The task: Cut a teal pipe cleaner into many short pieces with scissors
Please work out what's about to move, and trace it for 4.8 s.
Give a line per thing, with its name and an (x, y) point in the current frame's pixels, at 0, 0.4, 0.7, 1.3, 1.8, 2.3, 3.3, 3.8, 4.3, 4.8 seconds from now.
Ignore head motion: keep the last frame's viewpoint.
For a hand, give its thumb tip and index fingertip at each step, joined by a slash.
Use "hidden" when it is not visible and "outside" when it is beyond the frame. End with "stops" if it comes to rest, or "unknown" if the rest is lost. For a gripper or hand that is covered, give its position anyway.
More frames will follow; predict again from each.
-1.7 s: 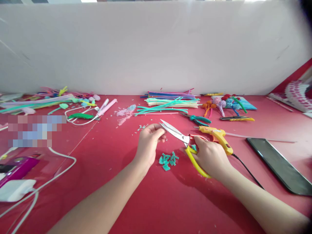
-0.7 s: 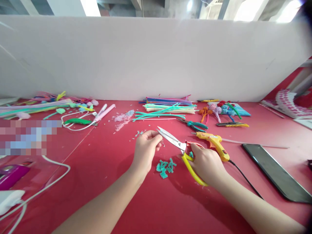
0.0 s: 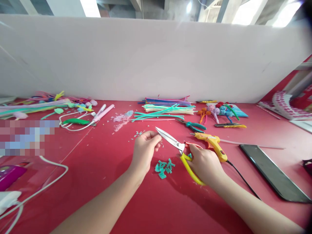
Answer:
yellow and red handled scissors: (181, 148) (185, 144) (194, 144) (187, 147) (182, 148) (182, 148) (192, 146) (193, 143) (192, 140) (189, 142)
short teal pipe cleaner piece: (159, 133) (164, 136) (178, 148) (173, 141) (160, 133) (160, 132) (182, 154) (186, 154) hidden hidden
left hand: (162, 136)/(161, 138) (166, 138)/(164, 141) (178, 152)/(178, 153) (175, 145)/(174, 146) (163, 138)/(163, 139) (163, 138)/(163, 138) (183, 158)/(181, 162) (181, 155)/(182, 159) (163, 144)/(163, 144) (164, 142)/(164, 143)
right hand: (184, 155)/(191, 155) (185, 151)/(193, 155) (188, 151)/(185, 153) (184, 156)/(193, 157) (182, 156)/(191, 158) (183, 155)/(192, 159) (187, 154)/(189, 156) (191, 152)/(195, 155) (195, 146)/(199, 150) (194, 148)/(197, 151)

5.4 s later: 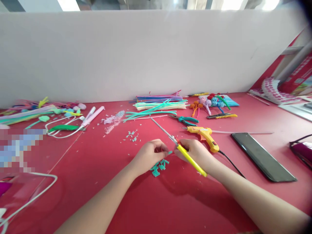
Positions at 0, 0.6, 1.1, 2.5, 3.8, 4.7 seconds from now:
yellow and red handled scissors: (177, 144) (182, 147) (187, 137) (173, 144) stops
short teal pipe cleaner piece: (170, 153) (173, 153) (176, 146) (150, 129) stops
left hand: (167, 154)/(168, 155) (174, 150)/(175, 159) (152, 141)/(154, 138) (150, 135)/(151, 132) stops

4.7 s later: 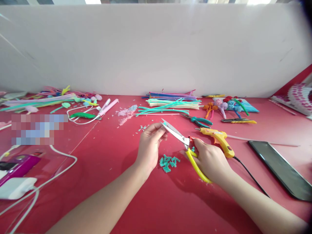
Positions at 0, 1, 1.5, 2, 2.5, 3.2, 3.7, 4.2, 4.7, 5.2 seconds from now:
yellow and red handled scissors: (187, 143) (188, 142) (202, 138) (196, 143) (187, 142) (188, 142) (188, 142) (200, 139) (199, 143) (187, 142)
short teal pipe cleaner piece: (165, 124) (165, 125) (187, 147) (184, 142) (166, 125) (165, 124) (165, 125) (186, 142) (190, 150) (166, 126)
left hand: (166, 130)/(166, 127) (166, 129)/(166, 127) (188, 147)/(188, 152) (186, 145)/(185, 146) (168, 130)/(168, 129) (167, 129)/(168, 127) (167, 129)/(168, 127) (186, 144)/(188, 148) (190, 152)/(190, 157) (169, 131)/(171, 130)

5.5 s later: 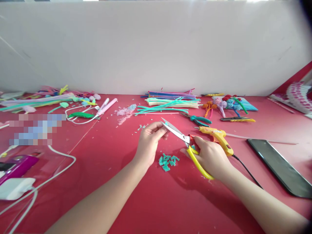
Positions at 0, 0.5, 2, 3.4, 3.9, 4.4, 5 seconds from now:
yellow and red handled scissors: (187, 141) (188, 141) (196, 141) (187, 141) (191, 140) (198, 141) (198, 132)
short teal pipe cleaner piece: (166, 124) (165, 124) (186, 148) (166, 125) (171, 130) (187, 149) hidden
left hand: (168, 129)/(170, 128) (168, 129)/(169, 126) (190, 151)/(189, 155) (168, 129)/(169, 128) (174, 133)/(174, 134) (189, 152)/(189, 156) (171, 147)/(174, 147)
right hand: (187, 149)/(196, 149) (187, 149)/(198, 151) (191, 148)/(193, 152) (187, 149)/(198, 150) (189, 147)/(198, 150) (193, 149)/(193, 152) (202, 137)/(205, 142)

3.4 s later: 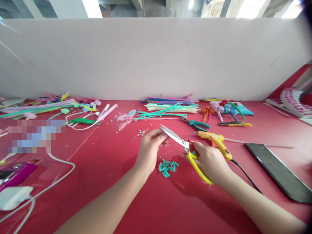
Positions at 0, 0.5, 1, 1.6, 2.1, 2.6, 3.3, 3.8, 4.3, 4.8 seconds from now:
yellow and red handled scissors: (186, 146) (190, 145) (197, 146) (197, 137) (190, 142) (190, 148) (194, 146) (194, 146) (191, 149) (186, 146)
short teal pipe cleaner piece: (165, 131) (171, 136) (187, 155) hidden hidden hidden hidden hidden hidden hidden
short teal pipe cleaner piece: hidden hidden hidden hidden (177, 161) (185, 158) (183, 148) (186, 155) (184, 153) (166, 130)
left hand: (167, 134)/(168, 133) (173, 139)/(173, 139) (188, 158)/(188, 162) (171, 152)/(174, 153) (180, 160)/(180, 163) (184, 158)/(184, 157) (184, 150)/(181, 154) (188, 156)/(186, 160) (185, 154)/(184, 156) (167, 136)/(167, 134)
right hand: (187, 154)/(197, 155) (188, 152)/(197, 155) (192, 154)/(192, 157) (200, 142)/(204, 147) (196, 148)/(199, 151) (191, 158)/(192, 161) (192, 154)/(194, 158) (190, 155)/(192, 158) (188, 155)/(197, 158) (187, 154)/(195, 156)

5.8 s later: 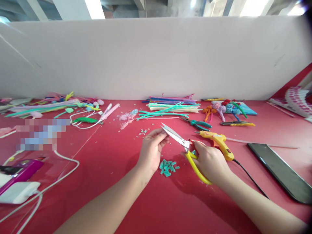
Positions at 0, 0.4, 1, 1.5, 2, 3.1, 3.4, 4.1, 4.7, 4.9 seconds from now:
yellow and red handled scissors: (186, 145) (186, 145) (201, 143) (195, 146) (187, 146) (189, 145) (188, 146) (189, 144) (200, 145) (199, 147)
short teal pipe cleaner piece: (165, 129) (165, 130) (186, 148) (184, 152) (167, 130) (166, 129) (166, 129) (170, 131) (189, 153) (187, 156)
left hand: (166, 134)/(167, 131) (166, 133)/(167, 131) (186, 148)/(188, 153) (188, 153)/(186, 156) (169, 134)/(170, 132) (168, 134)/(170, 131) (168, 134)/(169, 132) (171, 136)/(173, 135) (190, 152)/(189, 158) (181, 144)/(179, 154)
right hand: (188, 154)/(195, 153) (188, 153)/(196, 153) (193, 149)/(192, 152) (189, 153)/(194, 155) (188, 154)/(196, 155) (189, 154)/(196, 154) (188, 154)/(197, 155) (189, 152)/(198, 155) (193, 153)/(195, 157) (192, 155)/(195, 158)

